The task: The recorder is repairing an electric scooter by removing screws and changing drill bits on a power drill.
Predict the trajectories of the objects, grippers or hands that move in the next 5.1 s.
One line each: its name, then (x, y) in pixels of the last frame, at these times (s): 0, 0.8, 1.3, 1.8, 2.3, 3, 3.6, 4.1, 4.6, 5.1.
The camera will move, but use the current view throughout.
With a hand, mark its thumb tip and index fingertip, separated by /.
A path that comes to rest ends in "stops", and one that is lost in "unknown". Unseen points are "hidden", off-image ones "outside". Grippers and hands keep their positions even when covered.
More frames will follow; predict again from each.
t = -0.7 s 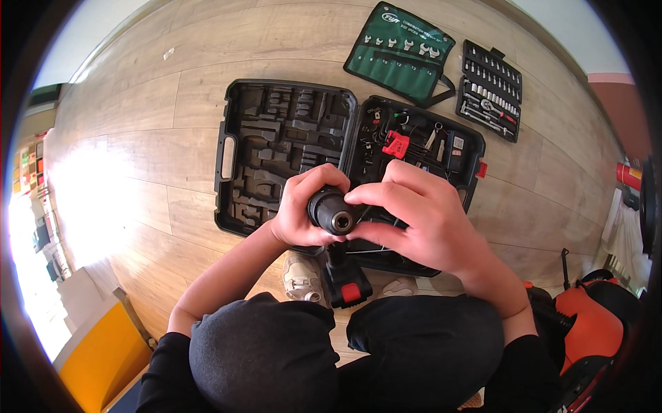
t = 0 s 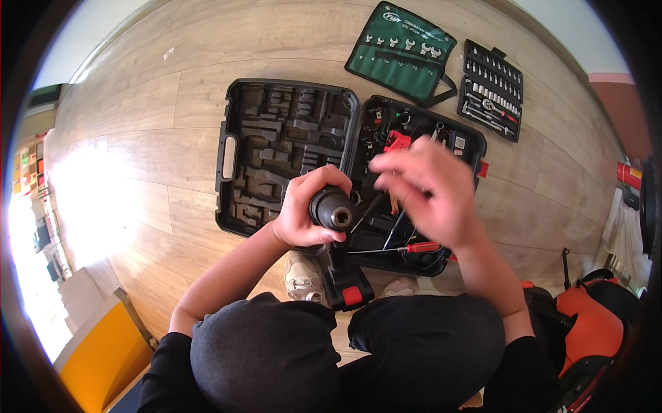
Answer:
black cordless drill: (337, 235) (338, 239) (344, 242) (342, 249) (344, 250) (338, 230) (341, 223) (340, 221) (342, 223) (343, 225)
small silver drill bit: hidden hidden hidden hidden hidden (401, 205) (377, 208) (382, 208) (381, 210) (384, 215)
left hand: (346, 250)/(345, 190) (336, 268)/(347, 190) (340, 268)/(356, 196) (337, 288)/(356, 206) (338, 287)/(357, 209) (354, 250)/(344, 191) (367, 235)/(345, 183) (366, 231)/(341, 183) (363, 237)/(347, 181) (362, 245)/(348, 184)
right hand: (376, 195)/(378, 165) (384, 198)/(394, 147) (351, 244)/(352, 185) (383, 228)/(397, 168) (371, 257)/(365, 218) (402, 213)/(397, 182) (393, 215)/(392, 206) (392, 211)/(395, 200) (381, 225)/(356, 177) (384, 234)/(380, 195)

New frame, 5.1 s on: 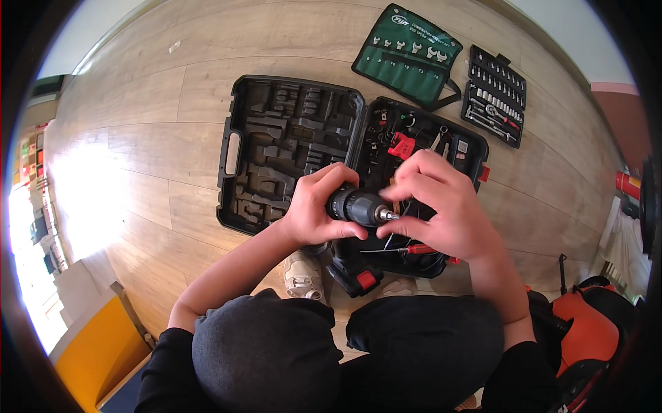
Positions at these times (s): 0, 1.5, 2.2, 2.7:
small silver drill bit: (390, 215) (396, 204) stops
left hand: (366, 244)/(353, 184) (372, 226)/(361, 179) (363, 218)/(355, 184) (365, 218)/(358, 184)
right hand: (389, 234)/(387, 196) (387, 216)/(367, 175) (383, 243)/(379, 178) (394, 237)/(408, 196)

